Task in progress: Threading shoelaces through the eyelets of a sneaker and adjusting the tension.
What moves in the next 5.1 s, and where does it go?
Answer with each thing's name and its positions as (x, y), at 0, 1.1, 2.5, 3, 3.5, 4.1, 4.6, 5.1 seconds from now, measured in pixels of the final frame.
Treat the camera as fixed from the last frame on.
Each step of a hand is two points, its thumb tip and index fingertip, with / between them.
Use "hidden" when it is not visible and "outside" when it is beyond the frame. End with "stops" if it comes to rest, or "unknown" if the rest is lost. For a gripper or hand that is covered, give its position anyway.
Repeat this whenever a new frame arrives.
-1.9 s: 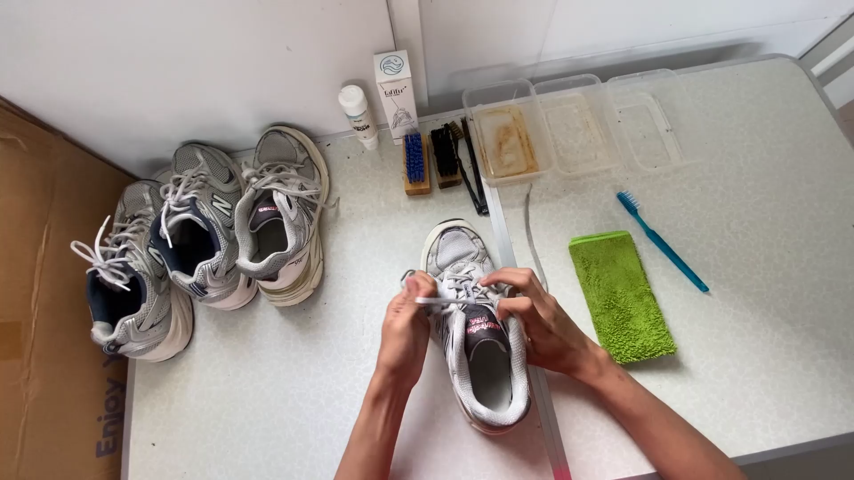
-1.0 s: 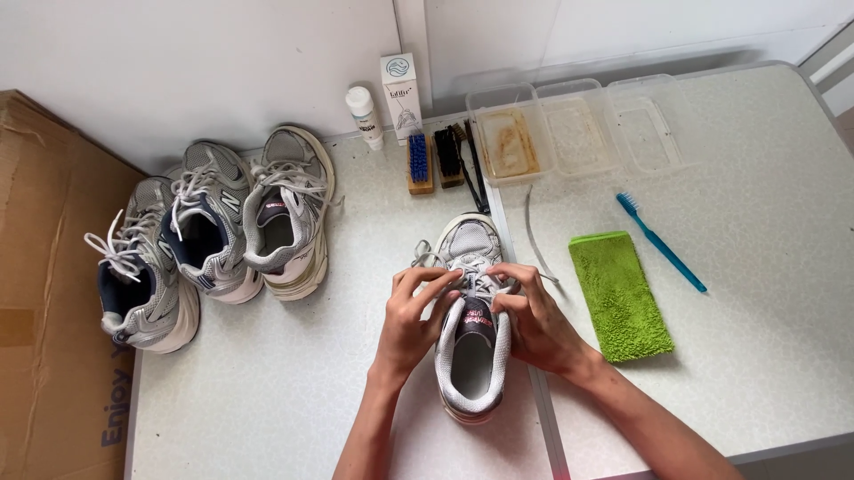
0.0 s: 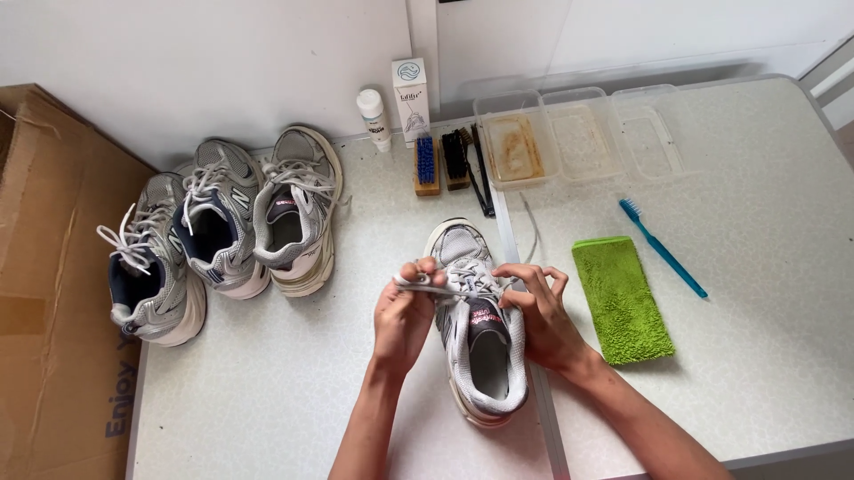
left hand: (407, 278)/(417, 284) (456, 295)/(450, 292) (438, 275)/(442, 277) (464, 297)/(462, 284) (380, 265)/(389, 260) (451, 297)/(452, 289) (411, 270)/(406, 268) (469, 289)/(448, 277)

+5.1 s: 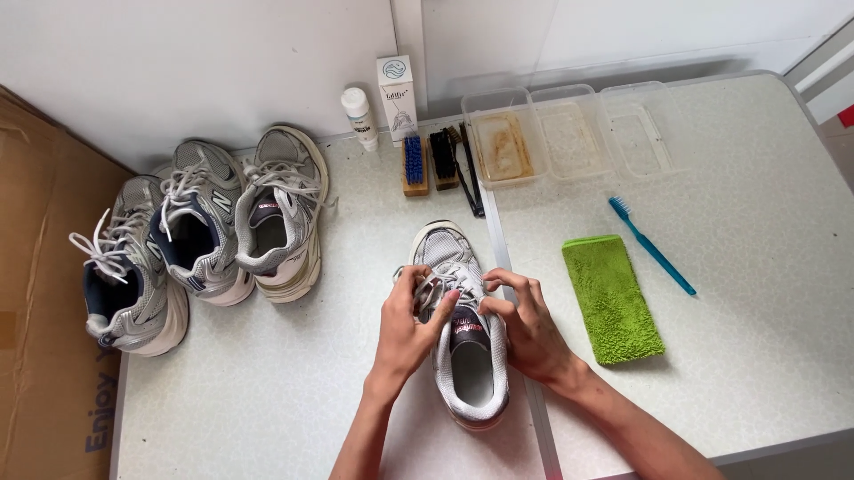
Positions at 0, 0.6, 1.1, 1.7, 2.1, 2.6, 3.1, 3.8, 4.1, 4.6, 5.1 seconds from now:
left hand: (458, 293)/(436, 280) (441, 288)/(414, 275) (452, 292)/(443, 279) (394, 269)/(409, 282) (471, 321)/(455, 295) (425, 298)/(407, 263) (446, 322)/(453, 298) (429, 321)/(354, 287) (432, 324)/(365, 281) (440, 336)/(412, 282) (431, 329)/(436, 289)
right hand: (485, 317)/(481, 311) (485, 318)/(479, 311) (489, 315)/(479, 312) (489, 318)/(487, 314) (493, 306)/(470, 313) (474, 287)/(469, 294) (445, 305)/(413, 283) (463, 294)/(469, 286) (460, 289)/(459, 288) (480, 284)/(485, 285) (493, 280)/(486, 294)

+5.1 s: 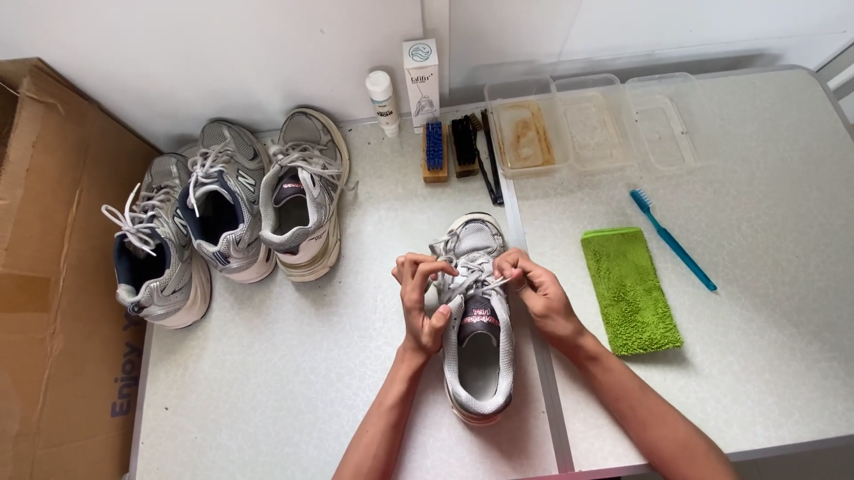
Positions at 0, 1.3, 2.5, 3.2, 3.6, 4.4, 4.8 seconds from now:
grey and white sneaker with dark tongue label: (476, 317) (480, 316) (490, 314) (507, 321) (521, 308) (514, 308) (512, 309)
light grey shoelace: (474, 275) (481, 274) (487, 275) (496, 276) (516, 262) (509, 269) (509, 267)
left hand: (450, 313)/(455, 274) (458, 312)/(461, 302) (479, 338)/(479, 314) (483, 339)/(485, 315) (499, 330)/(498, 309) (497, 326)/(499, 309) (491, 330)/(493, 312)
right hand: (513, 267)/(505, 281) (533, 244)/(523, 256) (563, 231)/(555, 238) (510, 285)/(511, 280) (558, 242)/(551, 251) (524, 258)/(524, 265) (532, 267)/(522, 253)

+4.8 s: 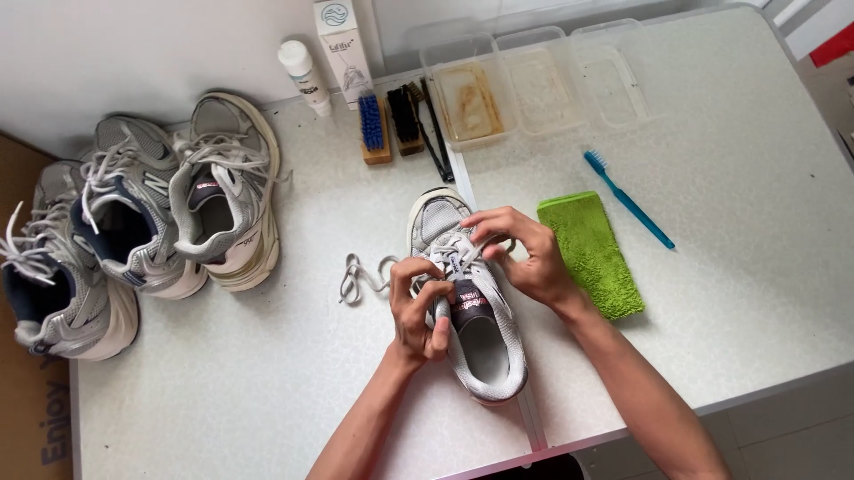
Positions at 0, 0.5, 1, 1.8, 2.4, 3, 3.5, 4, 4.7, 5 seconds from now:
grey and white sneaker with dark tongue label: (467, 296) (467, 297) (467, 296) (462, 297) (453, 298) (448, 304) stops
light grey shoelace: (455, 255) (453, 258) (449, 257) (451, 256) (412, 270) (430, 264) (421, 268) (435, 262) (444, 262) (436, 264)
left hand: (445, 322)/(449, 300) (445, 322)/(449, 302) (449, 321)/(452, 300) (448, 321)/(459, 287) (417, 327)/(430, 313) (418, 331)/(430, 325) (381, 317)/(397, 279) (426, 320)/(433, 295) (412, 287)/(434, 287) (404, 272)/(411, 256)
right hand: (479, 254)/(469, 238) (485, 229)/(484, 240) (465, 251)/(469, 252) (494, 217)/(492, 230) (453, 263)/(428, 254) (486, 217)/(484, 227) (445, 278)/(449, 249) (456, 248)/(459, 257) (538, 198)/(524, 208) (474, 234)/(469, 227)

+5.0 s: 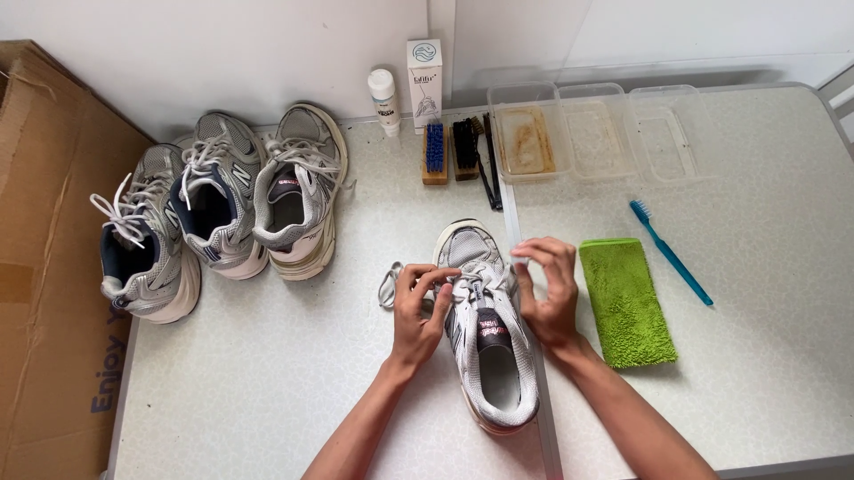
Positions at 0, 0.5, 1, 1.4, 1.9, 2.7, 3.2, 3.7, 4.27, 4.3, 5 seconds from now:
light grey shoelace: (478, 284) (477, 282) (482, 281) (476, 284) (476, 284) (463, 283) (467, 282) (463, 285) (468, 278) (468, 279) (447, 283)
left hand: (449, 286)/(457, 273) (466, 291)/(463, 279) (468, 286)/(468, 283) (459, 273)/(466, 288) (478, 292)/(462, 264) (385, 256)/(398, 272) (454, 282)/(455, 287) (433, 272)/(436, 271) (471, 284)/(458, 288) (472, 284)/(458, 289) (383, 257)/(397, 264)
right hand: (517, 261)/(514, 254) (501, 268)/(484, 271) (525, 322)/(481, 301) (532, 308)/(500, 305) (522, 292)/(498, 303) (507, 300)/(492, 300) (508, 298)/(486, 300) stops

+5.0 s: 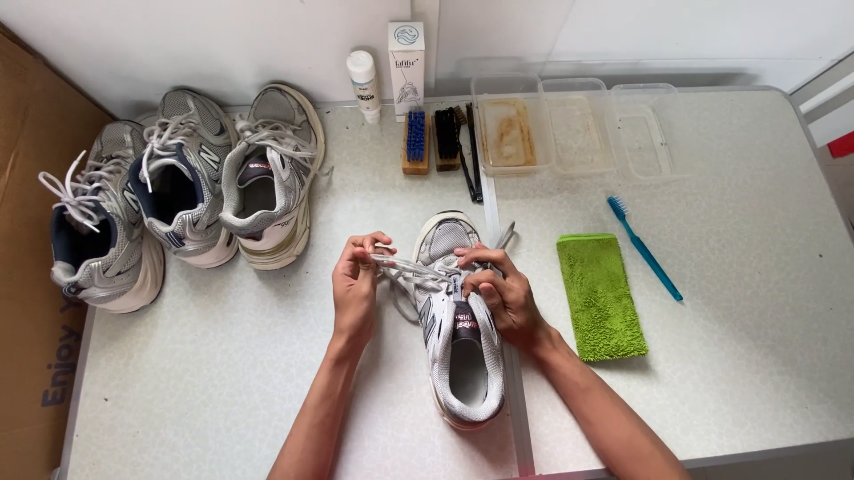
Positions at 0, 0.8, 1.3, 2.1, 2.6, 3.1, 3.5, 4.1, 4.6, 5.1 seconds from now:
light grey shoelace: (424, 275) (442, 274) (445, 271) (428, 273) (445, 266) (442, 264) (431, 271) (446, 270) (440, 270) (425, 275)
left hand: (359, 246)/(374, 254) (441, 267)/(455, 263) (446, 284)/(439, 282) (377, 231)/(393, 251) (449, 276)/(460, 256) (447, 274)/(446, 252) (414, 251)/(402, 224) (450, 279)/(448, 271) (446, 275)/(436, 275) (376, 245)/(390, 255)
right hand: (484, 285)/(464, 294) (483, 285)/(465, 295) (482, 284)/(466, 295) (483, 281)/(467, 295) (485, 281)/(468, 293) (483, 282)/(467, 293) (500, 301)/(470, 296) (512, 275)/(478, 269) (501, 322)/(465, 295) (501, 312)/(468, 293)

